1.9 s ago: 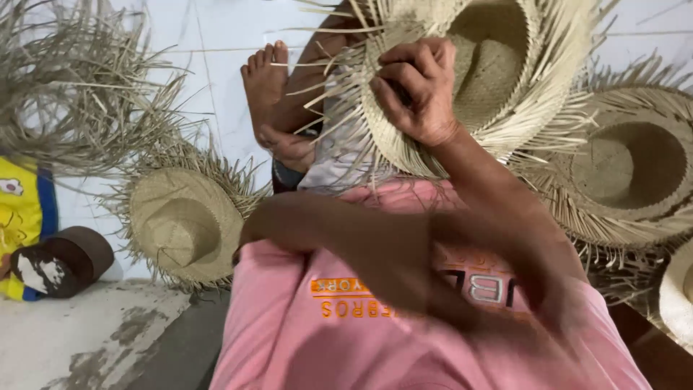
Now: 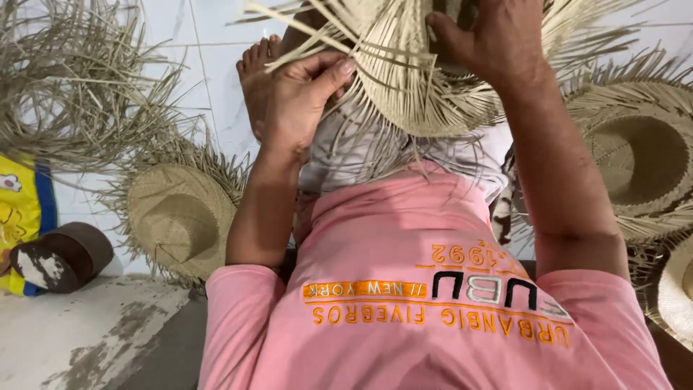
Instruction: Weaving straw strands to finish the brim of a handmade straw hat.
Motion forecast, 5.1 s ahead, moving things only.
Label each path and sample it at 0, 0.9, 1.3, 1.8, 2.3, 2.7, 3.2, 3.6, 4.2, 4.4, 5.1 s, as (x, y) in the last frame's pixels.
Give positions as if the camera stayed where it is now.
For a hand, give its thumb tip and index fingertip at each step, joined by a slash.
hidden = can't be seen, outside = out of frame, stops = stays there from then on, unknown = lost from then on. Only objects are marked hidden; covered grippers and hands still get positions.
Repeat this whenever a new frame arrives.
unfinished straw hat with long loose strands: (468, 38) (465, 64) (468, 61) (472, 63) (471, 66) (470, 64) (474, 65) stops
left hand: (349, 71)/(350, 59) (348, 78)/(350, 75) (352, 80)/(358, 72) (349, 80)/(361, 69) (353, 72)/(360, 70) (356, 74)/(358, 71) (360, 68)/(359, 63) (360, 63)/(362, 54) (359, 63)/(358, 66) (360, 60)/(362, 55) (367, 59)/(369, 48)
right hand: (434, 18)/outside (411, 29)/(374, 59) (352, 85)/(366, 88) (374, 70)/(375, 64) (381, 59)/(380, 52) (406, 35)/(399, 31) (366, 66)/(369, 54) (379, 74)/(366, 60) (362, 20)/(356, 9) (379, 44)/(383, 18) (370, 59)/(373, 49)

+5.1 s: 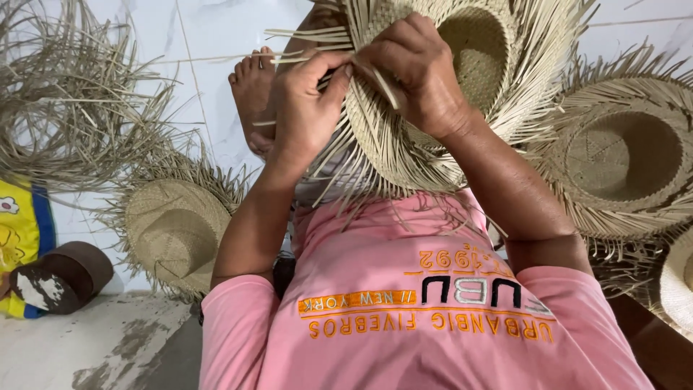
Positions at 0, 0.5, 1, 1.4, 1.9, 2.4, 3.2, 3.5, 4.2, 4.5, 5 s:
unfinished straw hat with long loose strands: (459, 71) (456, 70) (456, 71) (455, 69) (459, 68) (462, 69) (473, 52) (468, 71) (475, 54) (461, 60) (470, 63)
left hand: (353, 70)/(353, 59) (351, 64)/(353, 71) (358, 63)/(357, 52) (351, 63)/(351, 66) (358, 65)/(357, 45) (356, 56)/(353, 69) (339, 77)/(341, 74) (364, 112)/(357, 94) (355, 86)/(339, 68) (359, 88)/(344, 76) (371, 91)/(371, 70)
right hand: (355, 70)/(357, 60) (358, 65)/(359, 56) (369, 33)/(378, 22) (366, 75)/(371, 62) (370, 56)/(381, 41) (368, 71)/(374, 68) (441, 59)/(469, 58) (411, 96)/(473, 61) (401, 66)/(394, 58) (395, 87)/(393, 66) (380, 101)/(371, 64)

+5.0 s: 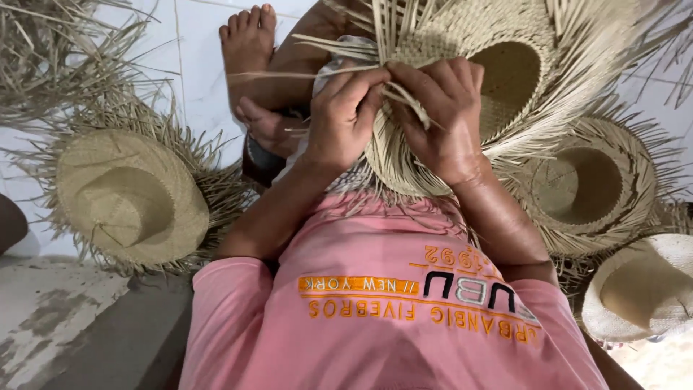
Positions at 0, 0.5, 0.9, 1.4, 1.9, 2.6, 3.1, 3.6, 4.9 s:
left hand: (381, 91)/(388, 70) (382, 78)/(371, 83) (363, 84)/(373, 75) (371, 78)/(363, 100) (380, 66)/(371, 66) (271, 126)/(270, 130) (373, 53)/(362, 56) (371, 51)/(358, 63) (358, 80)/(370, 81)
right hand: (388, 103)/(390, 63) (349, 136)/(341, 120) (371, 110)/(385, 98) (370, 92)/(396, 50) (370, 91)/(390, 55) (371, 83)/(391, 50) (399, 74)/(398, 59) (435, 98)/(419, 75) (384, 92)/(389, 98)

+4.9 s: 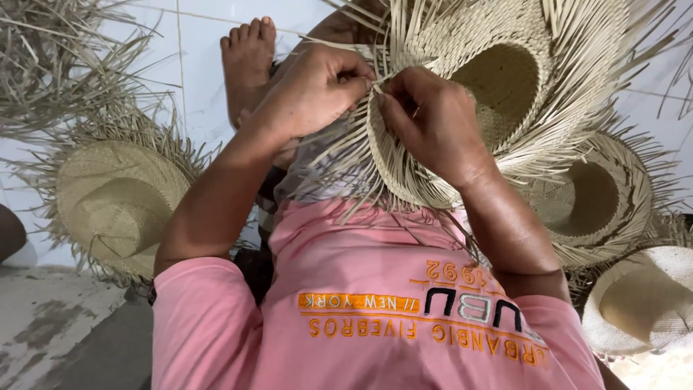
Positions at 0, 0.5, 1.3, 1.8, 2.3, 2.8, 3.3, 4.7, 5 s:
left hand: (361, 87)/(373, 88) (374, 90)/(375, 94) (372, 86)/(374, 87) (372, 85)/(380, 82) (377, 83)/(383, 83) (382, 84)/(384, 80) (374, 78)/(384, 74) (385, 70)/(372, 90) (392, 78)/(379, 63)
right hand: (387, 99)/(393, 105) (398, 78)/(399, 80) (398, 90)/(386, 72) (385, 90)/(384, 86) (391, 69)/(389, 60) (403, 60)/(421, 25) (395, 91)/(395, 86) (419, 123)/(429, 118) (410, 78)/(410, 65)

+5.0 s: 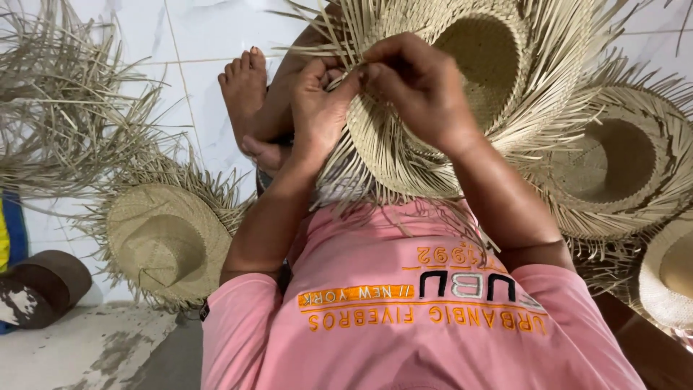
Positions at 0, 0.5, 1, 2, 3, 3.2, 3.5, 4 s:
unfinished straw hat with long loose strands: (466, 74) (465, 75) (465, 74) (452, 71) stops
left hand: (365, 78)/(351, 67) (360, 72)/(359, 59) (341, 73)/(343, 68) (205, 92)/(205, 89) (354, 79)/(353, 83) (347, 78)/(342, 84) (334, 83)/(344, 76) (340, 82)/(349, 77)
right hand: (372, 74)/(368, 62) (367, 60)/(371, 56) (353, 93)/(362, 84) (351, 87)/(351, 58) (362, 93)/(364, 94) (360, 93)/(359, 87) (360, 87)/(365, 85) (365, 78)/(374, 77)

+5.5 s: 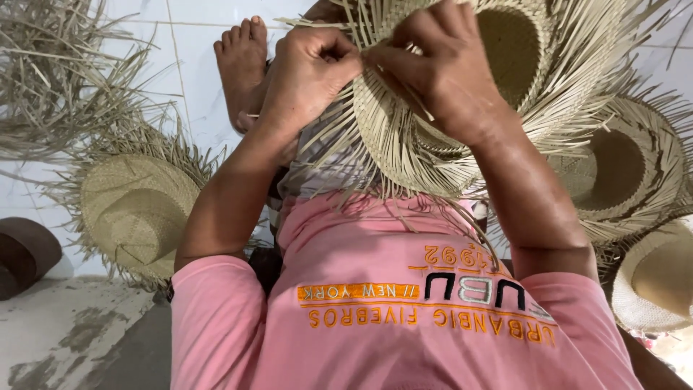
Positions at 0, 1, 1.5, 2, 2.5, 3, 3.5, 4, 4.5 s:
unfinished straw hat with long loose strands: (482, 71) (482, 72) (484, 72) (485, 70) (483, 72) (483, 72) (486, 72) (487, 71) (533, 65)
left hand: (360, 64)/(358, 67) (359, 57)/(365, 64) (359, 60)/(363, 57) (365, 48)/(366, 55) (359, 56)/(354, 68) (365, 53)/(365, 38) (363, 50)/(359, 60) (365, 75)/(360, 80) (368, 146)/(379, 135)
right hand: (369, 65)/(367, 51) (372, 61)/(369, 51) (374, 44)/(379, 26) (381, 73)/(373, 50) outside (379, 48)/(376, 23) (388, 60)/(385, 60) (389, 110)/(400, 117) (442, 101)/(525, 1)

